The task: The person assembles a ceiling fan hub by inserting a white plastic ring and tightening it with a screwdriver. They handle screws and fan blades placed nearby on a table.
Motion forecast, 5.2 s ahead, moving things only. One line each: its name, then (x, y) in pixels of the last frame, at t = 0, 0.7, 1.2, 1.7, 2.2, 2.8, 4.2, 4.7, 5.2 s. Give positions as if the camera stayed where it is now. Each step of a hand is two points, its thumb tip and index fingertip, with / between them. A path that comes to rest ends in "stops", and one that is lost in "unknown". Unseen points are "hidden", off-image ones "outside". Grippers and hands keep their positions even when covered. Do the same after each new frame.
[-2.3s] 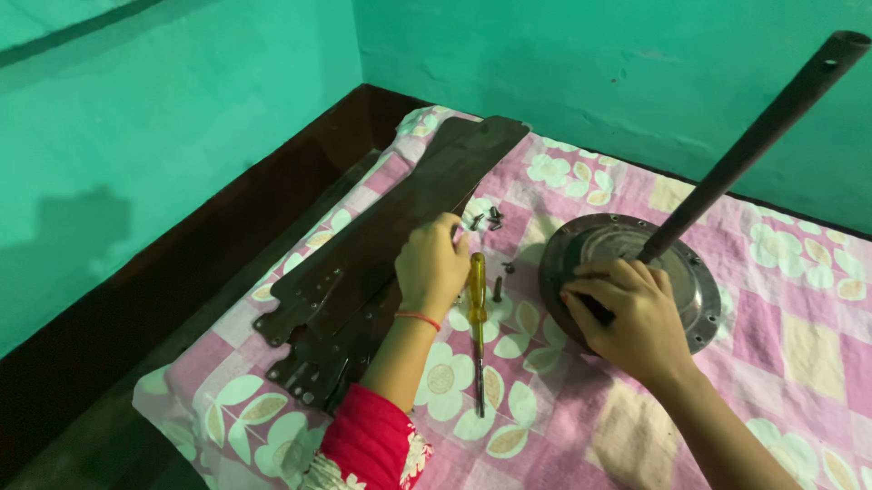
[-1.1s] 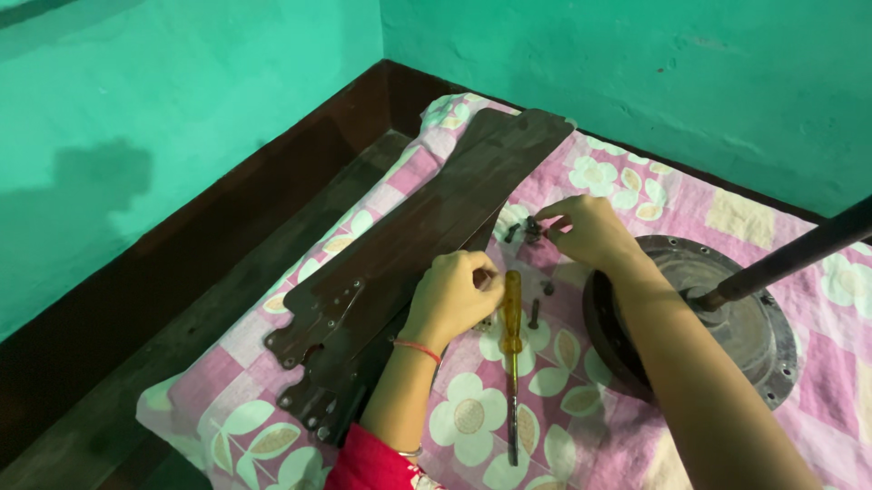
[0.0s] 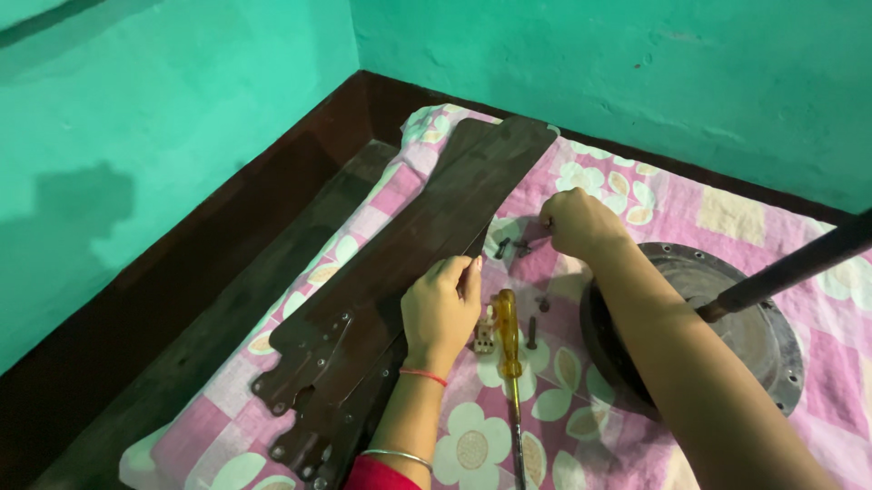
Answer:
pair of short dark screws: (501, 248) (501, 248) (501, 248) (501, 248) (501, 247) (507, 251) hidden hidden (526, 246)
right hand: (561, 232)/(543, 222) (533, 261)/(519, 242) (541, 248)/(531, 235) (540, 256)/(524, 244) (510, 240)/(508, 226) (526, 251)/(512, 241) (530, 225)/(518, 216) (527, 250)/(522, 239) (552, 246)/(522, 235)

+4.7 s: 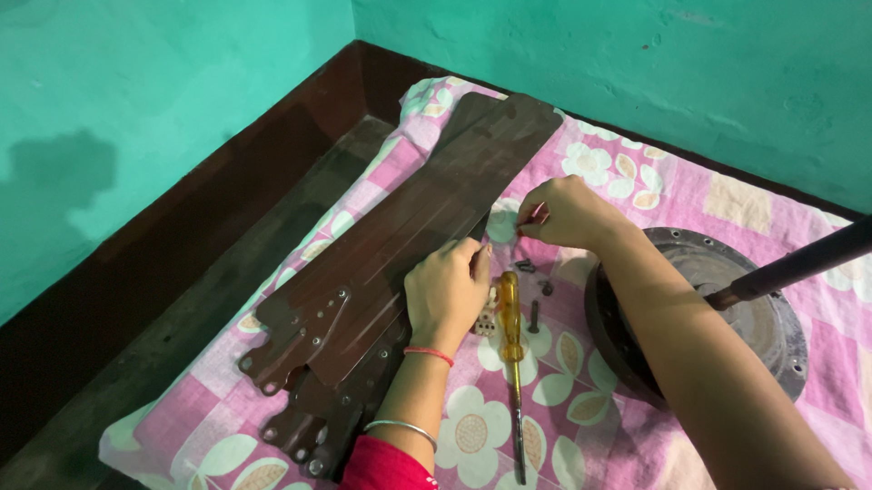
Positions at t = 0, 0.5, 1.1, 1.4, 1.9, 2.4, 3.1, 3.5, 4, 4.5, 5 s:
white plastic ring connector: (485, 316) (485, 316) (485, 316) (485, 316) (485, 316) (485, 316) (480, 310) (486, 282) (496, 261) (610, 292) (751, 310)
left hand: (487, 250)/(478, 257) (487, 250)/(478, 258) (486, 250)/(477, 259) (488, 250)/(477, 259) (486, 250)/(478, 255) (485, 250)/(475, 257) (501, 320)/(486, 305) (489, 270)/(487, 263) (497, 256)/(499, 235) (614, 311)/(610, 276) (762, 321)/(751, 286)
right hand: (527, 233)/(522, 221) (553, 230)/(523, 217) (529, 237)/(521, 217) (523, 229)/(514, 213) (542, 223)/(534, 211) (562, 291)/(530, 280) (546, 273)/(537, 261) (532, 267)/(532, 254) (712, 307)/(715, 293) (778, 329)/(782, 311) (782, 331)/(787, 315)

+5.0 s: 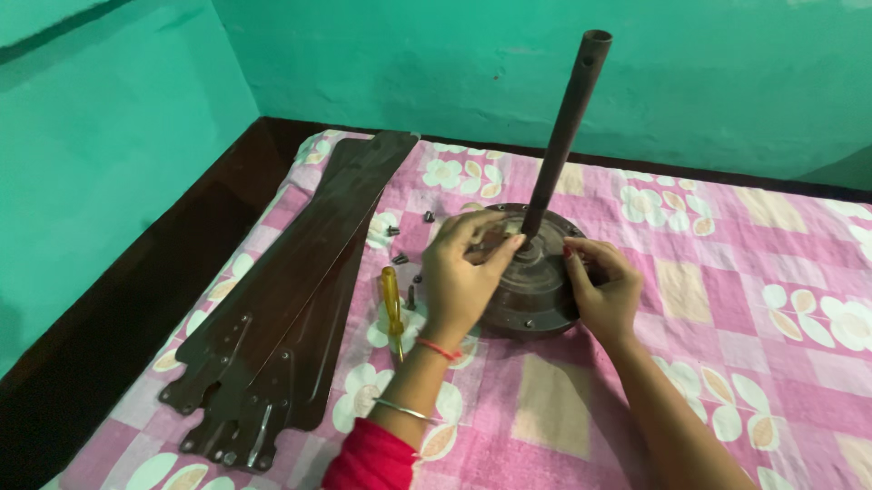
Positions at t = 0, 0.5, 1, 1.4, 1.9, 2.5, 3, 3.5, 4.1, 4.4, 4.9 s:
white plastic ring connector: (507, 234) (516, 244) (519, 248) (502, 248) (498, 246) (494, 242) (481, 233) (499, 237) (487, 233) (486, 234) (501, 242)
brown fan motor hub with downrod: (525, 267) (525, 267) (525, 267) (525, 267) (513, 264) (508, 258) (516, 258) (513, 257) (515, 257) (513, 257) (504, 255)
left hand: (516, 240)/(503, 217) (524, 256)/(517, 226) (519, 258)/(509, 229) (497, 254)/(496, 231) (490, 250)/(494, 225) (491, 254)/(489, 229) (488, 256)/(473, 220) (500, 260)/(490, 226) (499, 260)/(472, 223) (498, 260)/(474, 223) (505, 262)/(489, 225)
right hand: (570, 254)/(569, 241) (562, 249)/(560, 235) (548, 256)/(545, 239) (559, 249)/(550, 234) (515, 174)/(523, 173) (524, 130)/(532, 179) (525, 133)/(533, 172) (524, 130)/(542, 172) (535, 131)/(536, 180) (533, 132)/(533, 187) (515, 142)/(534, 184)

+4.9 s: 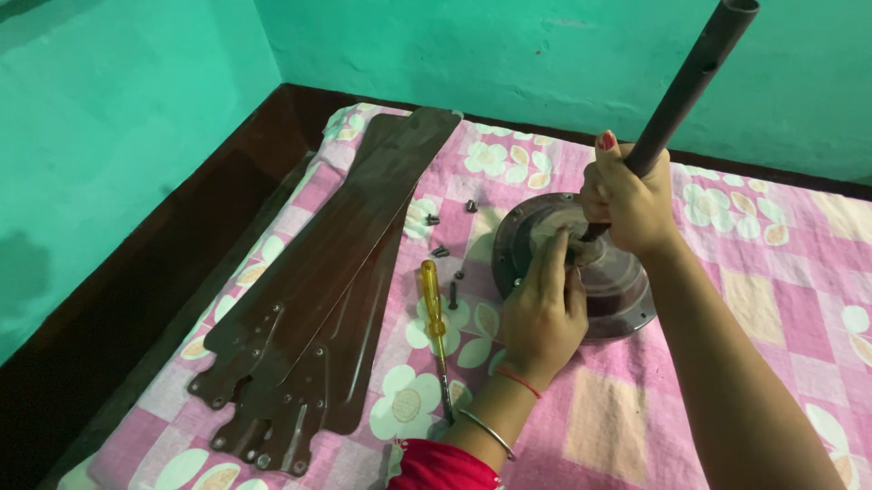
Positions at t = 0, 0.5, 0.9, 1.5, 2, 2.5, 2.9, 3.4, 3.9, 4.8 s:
white plastic ring connector: (574, 248) (583, 248) (591, 256) (590, 262) (591, 259) (597, 259) (585, 245) (607, 247) (599, 246) (598, 246)
left hand: (575, 270)/(562, 228) (579, 265)/(569, 235) (581, 264)/(577, 236) (582, 262)/(581, 234) (581, 259)/(577, 234) (586, 258)/(588, 232) (581, 255)/(578, 227) (606, 274)/(600, 222) (605, 276)/(586, 228) (606, 274)/(582, 230)
right hand: (605, 133)/(620, 183) (604, 139)/(613, 195) (599, 149)/(610, 196) (614, 189)/(605, 179) (629, 251)/(633, 234) (632, 270)/(628, 248) (616, 278)/(619, 254) (631, 259)/(640, 239) (624, 259)/(631, 240) (614, 271)/(611, 260)

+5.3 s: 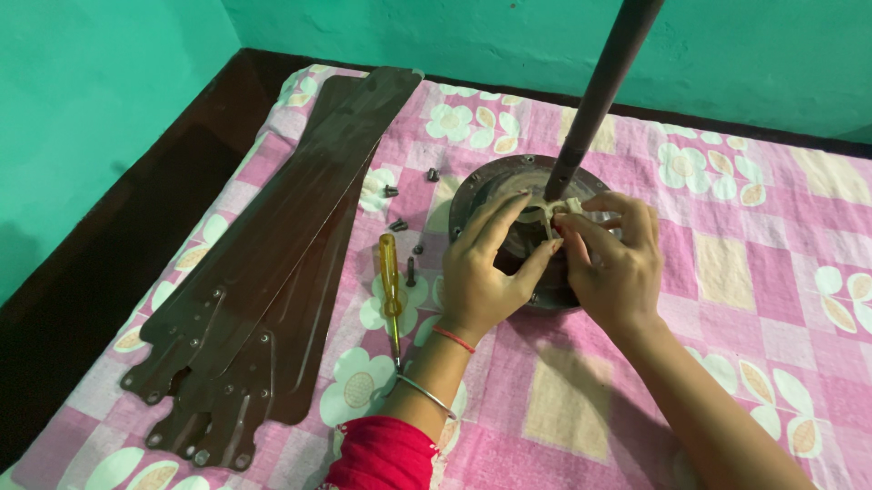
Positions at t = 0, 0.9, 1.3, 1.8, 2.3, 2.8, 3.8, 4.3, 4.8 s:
left hand: (552, 241)/(526, 193) (551, 239)/(527, 193) (548, 249)/(537, 209) (547, 247)/(537, 212) (547, 242)/(532, 206) (550, 245)/(525, 194) (570, 239)/(539, 188) (584, 236)/(541, 193) (581, 237)/(546, 173)
right hand: (565, 228)/(563, 218) (564, 220)/(587, 184) (563, 227)/(576, 203) (563, 220)/(580, 207) (560, 218)/(577, 202) (562, 222)/(574, 170) (567, 214)/(569, 173) stops

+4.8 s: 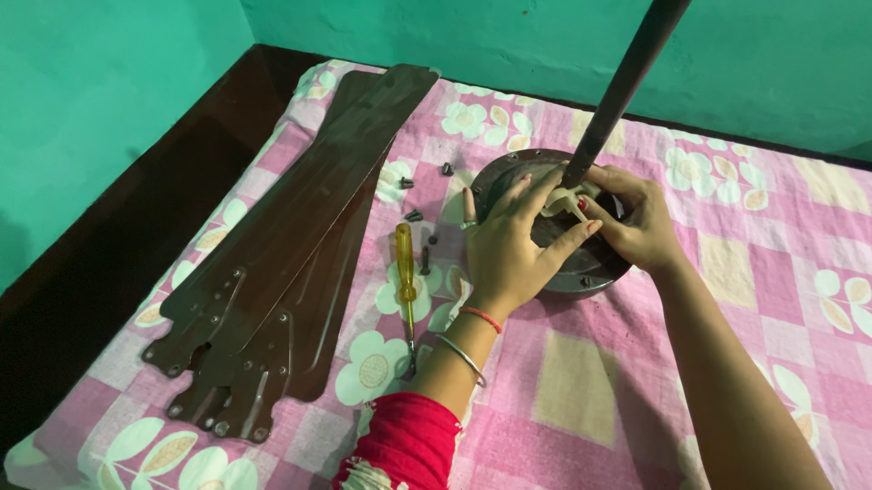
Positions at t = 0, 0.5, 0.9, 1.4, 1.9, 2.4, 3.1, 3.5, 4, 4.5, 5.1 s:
yellow-handled screwdriver: (407, 297) (407, 297) (407, 297) (407, 297) (407, 297) (407, 297) (417, 297) (396, 253) (567, 225) (679, 231) (675, 180)
left hand: (595, 228)/(564, 166) (596, 229)/(563, 171) (591, 231)/(561, 177) (582, 229)/(553, 182) (586, 228)/(566, 186) (587, 227)/(561, 186) (582, 234)/(561, 195) (574, 233)/(551, 192) (577, 232)/(559, 197) (585, 228)/(558, 193) (596, 210)/(556, 184)
right hand: (582, 206)/(576, 172) (587, 203)/(581, 170) (584, 210)/(580, 175) (580, 208)/(582, 176) (581, 208)/(582, 175) (627, 183)/(609, 158) (423, 283)/(402, 281) (413, 232)/(401, 227) (601, 246)/(607, 218) (637, 249)/(640, 252) (648, 207)/(644, 207)

